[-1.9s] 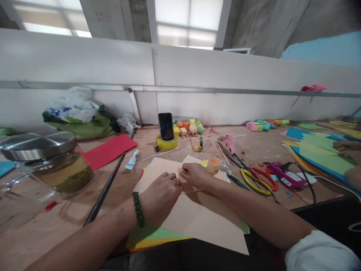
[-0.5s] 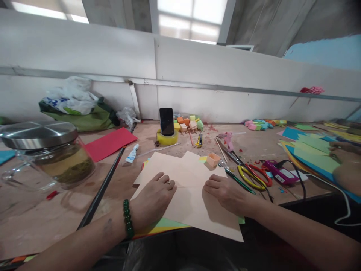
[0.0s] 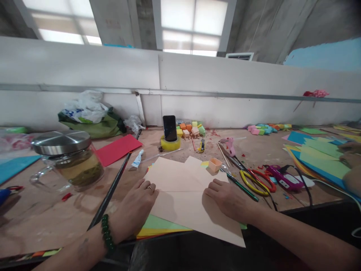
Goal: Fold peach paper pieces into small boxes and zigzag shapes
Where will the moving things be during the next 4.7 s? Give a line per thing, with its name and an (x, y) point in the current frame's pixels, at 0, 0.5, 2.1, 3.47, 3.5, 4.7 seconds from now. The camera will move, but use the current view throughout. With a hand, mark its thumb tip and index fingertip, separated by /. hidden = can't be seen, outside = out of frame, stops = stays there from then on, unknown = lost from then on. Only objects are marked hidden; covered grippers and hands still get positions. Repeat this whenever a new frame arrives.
small peach paper square: (183, 183) (185, 183) (175, 181) (192, 188) (191, 186) (185, 179)
left hand: (152, 198)/(156, 199) (154, 199)/(160, 197) (172, 166)/(181, 181) (179, 201)/(184, 179) (179, 194)/(182, 182) (180, 178)/(176, 161)
right hand: (213, 195)/(206, 197) (218, 197)/(211, 197) (184, 171)/(184, 173) (198, 186)/(200, 191) (199, 186)/(201, 190) (188, 185)/(195, 184)

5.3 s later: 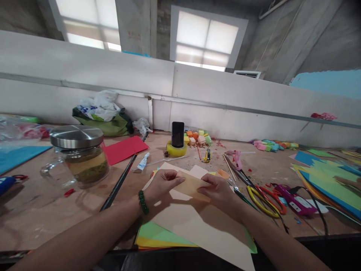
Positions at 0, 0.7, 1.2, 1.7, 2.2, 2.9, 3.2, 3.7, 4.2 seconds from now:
small peach paper square: (191, 186) (191, 182) (191, 179) (191, 180) (192, 181) (185, 194) (186, 195) (186, 198) (193, 196)
left hand: (189, 179)/(177, 185) (182, 172)/(177, 180) (182, 170)/(172, 181) (181, 170)/(174, 182) (182, 171)/(173, 183) (176, 187)/(179, 189) (182, 196)/(185, 204) (184, 207)/(178, 214) (185, 207)/(184, 212)
right hand: (198, 189)/(201, 189) (202, 180)/(205, 173) (205, 177)/(208, 169) (205, 176)/(208, 169) (206, 176)/(208, 169) (197, 190)/(194, 181) (194, 194)/(189, 199) (194, 210)/(190, 214) (214, 211)/(211, 216)

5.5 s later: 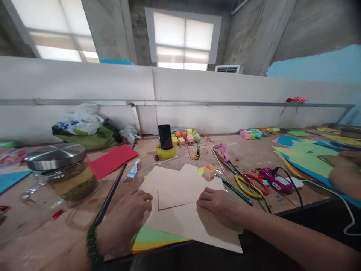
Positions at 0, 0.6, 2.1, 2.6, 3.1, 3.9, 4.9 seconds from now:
small peach paper square: (178, 197) (174, 188) (180, 180) (173, 168) (173, 168) (172, 172) (172, 174)
left hand: (145, 209)/(154, 214) (167, 192)/(175, 176) (162, 183)/(172, 168) (165, 173)/(166, 176) (169, 178)/(170, 178) (164, 169)/(162, 162) (162, 167)/(155, 177)
right hand: (208, 207)/(200, 209) (181, 186)/(174, 177) (186, 177)/(187, 176) (182, 170)/(181, 173) (182, 168)/(181, 173) (181, 172)/(183, 170) (182, 168)/(186, 169)

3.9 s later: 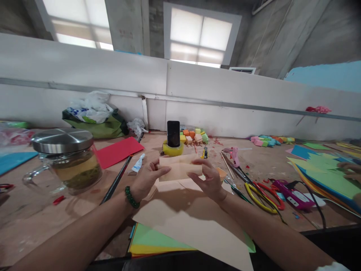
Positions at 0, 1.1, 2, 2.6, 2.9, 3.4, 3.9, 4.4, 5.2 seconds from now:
small peach paper square: (180, 172) (180, 173) (181, 174) (180, 174) (181, 174) (181, 175) (177, 188) (180, 190) (184, 193)
left hand: (173, 167)/(170, 159) (171, 165)/(161, 175) (170, 164)/(160, 175) (171, 164)/(160, 175) (171, 165)/(161, 176) (170, 165)/(162, 175) (164, 182)/(164, 184) (177, 196)/(175, 202) (167, 204)/(174, 209)
right hand: (190, 173)/(192, 171) (191, 168)/(194, 169) (193, 167)/(196, 170) (193, 166)/(197, 170) (193, 166)/(196, 169) (193, 166)/(196, 169) (188, 183)/(192, 184) (186, 184)/(182, 183) (202, 204)/(202, 209)

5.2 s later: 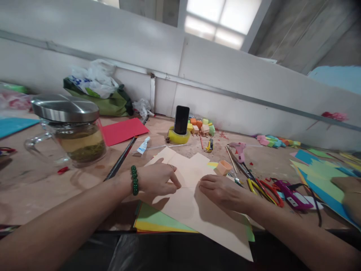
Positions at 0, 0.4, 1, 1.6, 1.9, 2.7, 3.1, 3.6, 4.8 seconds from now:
small peach paper square: (188, 179) (187, 176) (185, 178) (187, 177) (186, 176) (184, 170) (189, 174) (191, 184) (184, 174)
left hand: (172, 187)/(178, 193) (171, 196)/(178, 194) (162, 210)/(168, 192) (163, 208)/(164, 199) (176, 188)/(175, 167) (177, 171)/(188, 150) (175, 172)/(180, 172) (169, 183)/(171, 189) (170, 173)/(174, 168)
right hand: (205, 192)/(204, 197) (199, 194)/(192, 197) unknown

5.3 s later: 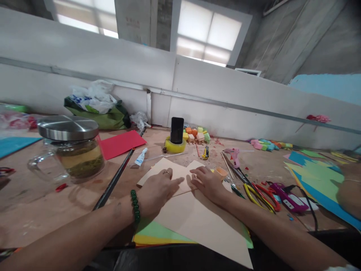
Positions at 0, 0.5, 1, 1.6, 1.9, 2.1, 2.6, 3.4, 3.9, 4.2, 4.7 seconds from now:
small peach paper square: (182, 184) (184, 185) (184, 183) (189, 184) (192, 188) (191, 194) (190, 191) (188, 191) (186, 192) (186, 192) (187, 186)
left hand: (174, 188)/(180, 185) (165, 198)/(158, 208) (173, 185)/(170, 175) (179, 201)/(191, 194) (172, 192)/(179, 194) (171, 198)/(171, 204) (173, 192)/(167, 197) (175, 201)/(171, 207) (173, 190)/(178, 174) (176, 186)/(176, 188) (181, 192)/(187, 176)

